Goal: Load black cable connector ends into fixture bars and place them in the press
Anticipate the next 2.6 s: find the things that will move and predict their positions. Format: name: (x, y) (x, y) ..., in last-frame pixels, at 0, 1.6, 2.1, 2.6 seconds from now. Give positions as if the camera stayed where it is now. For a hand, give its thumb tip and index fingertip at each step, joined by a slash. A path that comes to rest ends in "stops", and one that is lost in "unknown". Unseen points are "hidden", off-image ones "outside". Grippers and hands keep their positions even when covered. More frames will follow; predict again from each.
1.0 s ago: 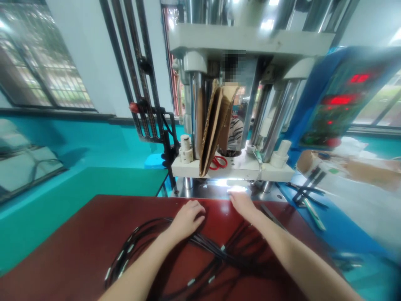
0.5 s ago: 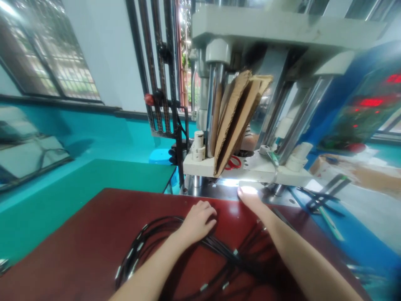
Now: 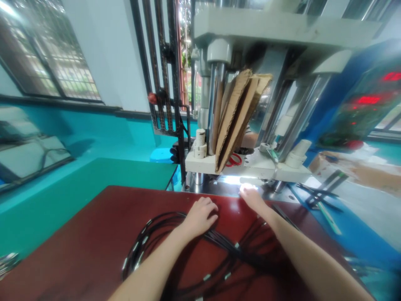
left hand: (216, 216)/(217, 212) (289, 267)/(287, 277) (257, 256)/(257, 254) (221, 231)/(222, 227)
right hand: (244, 190)/(242, 194) (294, 269)/(287, 265) unknown

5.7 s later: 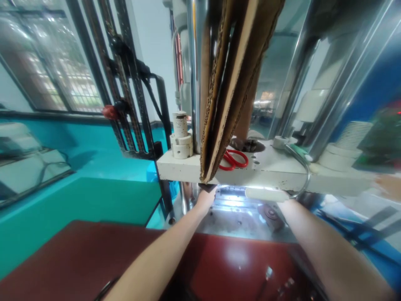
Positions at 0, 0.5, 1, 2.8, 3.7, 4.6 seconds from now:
metal fixture bar: (241, 192) (240, 234) (233, 246) (244, 245) outside hidden
left hand: (215, 186)/(217, 193) (208, 232)/(212, 229) (214, 243)/(217, 237) (219, 242)/(221, 240) outside unknown

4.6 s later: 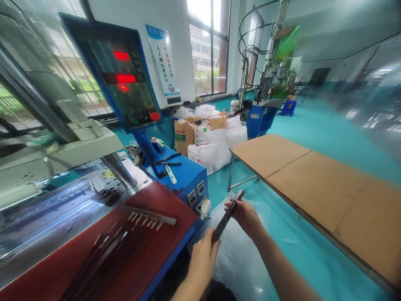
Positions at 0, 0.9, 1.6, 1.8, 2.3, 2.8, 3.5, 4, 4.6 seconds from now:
metal fixture bar: (226, 217) (223, 213) (227, 206) (227, 205) (227, 203) (229, 204) (227, 206) (219, 208) (163, 210)
left hand: (215, 239)/(217, 234) (218, 231)/(218, 232) (216, 225)/(217, 221) (216, 226)/(217, 222) (216, 225)/(217, 220) (219, 223)/(220, 221) (216, 223)/(218, 221) (214, 227)/(214, 226) (122, 257)/(119, 220)
right hand: (236, 201)/(232, 200) (232, 205)/(227, 198) (226, 212)/(224, 204) (226, 210)/(224, 204) (225, 209)/(224, 200) (225, 211)/(225, 208) (223, 216)/(225, 220) (242, 213)/(233, 207) (184, 203)/(186, 199)

